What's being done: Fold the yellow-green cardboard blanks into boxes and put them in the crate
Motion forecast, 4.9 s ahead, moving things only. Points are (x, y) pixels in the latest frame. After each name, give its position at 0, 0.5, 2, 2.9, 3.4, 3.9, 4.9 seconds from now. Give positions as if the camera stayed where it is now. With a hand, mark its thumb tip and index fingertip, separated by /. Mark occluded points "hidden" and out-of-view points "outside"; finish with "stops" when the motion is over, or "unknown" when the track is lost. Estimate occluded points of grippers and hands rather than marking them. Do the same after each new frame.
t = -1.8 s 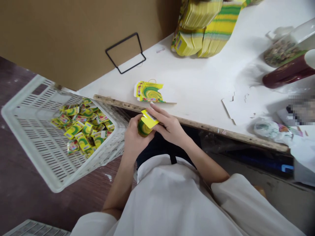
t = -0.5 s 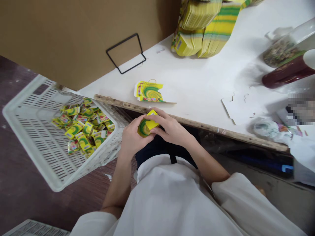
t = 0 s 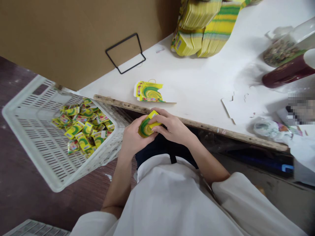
yellow-green cardboard box: (149, 125) (148, 125) (149, 125) (149, 126) (150, 126) (150, 124) (78, 125)
left hand: (156, 132)/(151, 117) (154, 133)/(150, 117) (157, 134)/(152, 118) (157, 135)/(151, 119) (154, 134)/(151, 117) (156, 132)/(150, 116) (111, 123)/(69, 117)
right hand: (152, 127)/(149, 125) (151, 130)/(147, 125) (154, 129)/(150, 128) (154, 130)/(151, 129) (153, 131)/(148, 118) (157, 122)/(150, 105) (156, 99)/(158, 93)

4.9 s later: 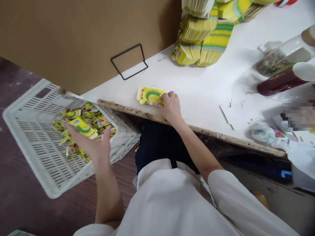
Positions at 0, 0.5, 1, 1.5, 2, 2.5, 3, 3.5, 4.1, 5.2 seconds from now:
yellow-green cardboard box: (151, 96) (153, 95) (153, 93) (126, 123) (123, 126) (124, 129) (123, 127) (127, 127) (140, 124) (137, 130)
left hand: (113, 126)/(74, 120) (140, 129)/(135, 120) (147, 129)/(144, 120) (112, 126)/(134, 111) (107, 127)/(129, 119) (116, 123)/(127, 121) (94, 139)/(123, 120) (102, 132)/(127, 120) (126, 119)/(131, 119) (143, 136)/(127, 108)
right hand: (158, 104)/(160, 98) (160, 102)/(162, 97) (161, 101)/(164, 97) (142, 134)/(144, 126) (139, 139)/(139, 133) (136, 145)/(137, 133) (135, 141)/(133, 133) (137, 138)/(137, 134) (148, 125)/(152, 130) (149, 128)/(143, 131)

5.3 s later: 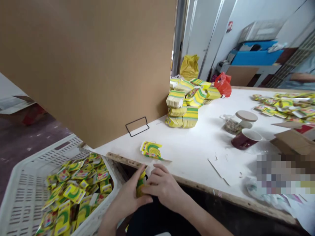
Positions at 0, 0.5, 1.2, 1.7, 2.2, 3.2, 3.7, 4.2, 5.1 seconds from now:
yellow-green cardboard box: (143, 182) (149, 186) (144, 180) (143, 180) hidden hidden hidden hidden hidden
yellow-green cardboard box: (152, 150) (152, 150) (152, 150) (152, 150) (152, 149) (139, 164) (135, 178) (142, 176) (148, 190)
left hand: (151, 198)/(147, 166) (154, 189)/(146, 169) (148, 187)/(145, 172) (145, 191)/(146, 175) (121, 178)/(104, 171) (141, 169)/(145, 163) (138, 174)/(146, 167) (143, 173)/(144, 170) (167, 208)/(158, 174)
right hand: (145, 190)/(140, 194) (146, 176)/(143, 172) (149, 189)/(140, 176) (146, 189)/(140, 174) (159, 154)/(160, 152) (151, 166)/(154, 162) (148, 182)/(151, 172) (148, 183)/(150, 175) (163, 187)/(150, 190)

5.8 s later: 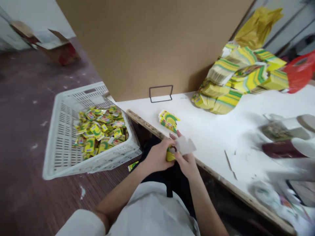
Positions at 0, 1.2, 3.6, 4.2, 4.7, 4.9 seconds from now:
yellow-green cardboard box: (172, 152) (166, 142) hidden hidden hidden hidden
yellow-green cardboard box: (169, 121) (169, 121) (157, 137) (164, 147) (168, 147) (168, 144)
left hand: (174, 161)/(175, 144) (166, 150)/(167, 136) unknown
right hand: (172, 151)/(174, 133) (168, 146)/(168, 133) (160, 149)/(163, 143) (168, 151)/(165, 145) (171, 148)/(168, 132) (171, 146)/(169, 133)

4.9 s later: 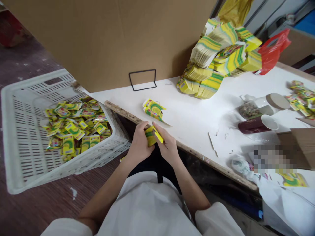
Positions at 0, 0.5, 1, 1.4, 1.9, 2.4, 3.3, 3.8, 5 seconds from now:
yellow-green cardboard box: (153, 135) (150, 137) (81, 136) (81, 136) (81, 136) (81, 136) (81, 136) (81, 136) hidden
yellow-green cardboard box: (154, 109) (154, 109) (154, 109) (155, 108) (132, 132) (145, 134) (154, 142) (151, 138) (82, 139)
left hand: (153, 143)/(149, 124) (152, 146)/(151, 130) (116, 129)/(124, 124) (140, 132)/(141, 127) (127, 129)/(138, 128) (141, 130)/(140, 128) (155, 150)/(156, 134) (148, 145)/(150, 130) (134, 130)/(136, 125)
right hand: (156, 137)/(153, 123) (153, 145)/(150, 136) (161, 116)/(163, 113) (159, 120)/(162, 115) (138, 149)/(145, 135) (150, 137)/(151, 139) (154, 136)/(153, 122) (156, 139)/(152, 127) (160, 119)/(162, 115)

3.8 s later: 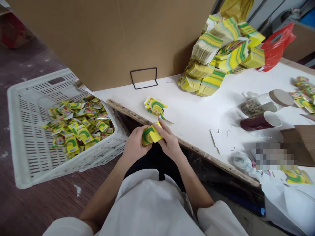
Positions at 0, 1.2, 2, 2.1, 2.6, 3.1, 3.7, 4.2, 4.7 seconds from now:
yellow-green cardboard box: (152, 134) (85, 136) (85, 136) (85, 136) (85, 136) (85, 136) (85, 136) (85, 136) hidden
yellow-green cardboard box: (156, 106) (156, 106) (133, 130) (139, 127) (148, 131) (154, 138) (148, 133) (134, 126) (90, 134)
left hand: (149, 142)/(151, 127) (136, 128)/(137, 123) (124, 126)/(136, 125) (131, 126)/(138, 126) (153, 142)/(145, 118) (156, 145)/(154, 131) (151, 142)/(147, 129) (136, 136)/(134, 124) (132, 127)/(132, 123)
right hand: (156, 136)/(152, 124) (160, 117)/(163, 113) (138, 147)/(144, 135) (144, 139)/(148, 132) (157, 134)/(149, 137) (152, 132)/(150, 122) (152, 137)/(146, 131) (150, 132)/(153, 118) (160, 117)/(163, 112)

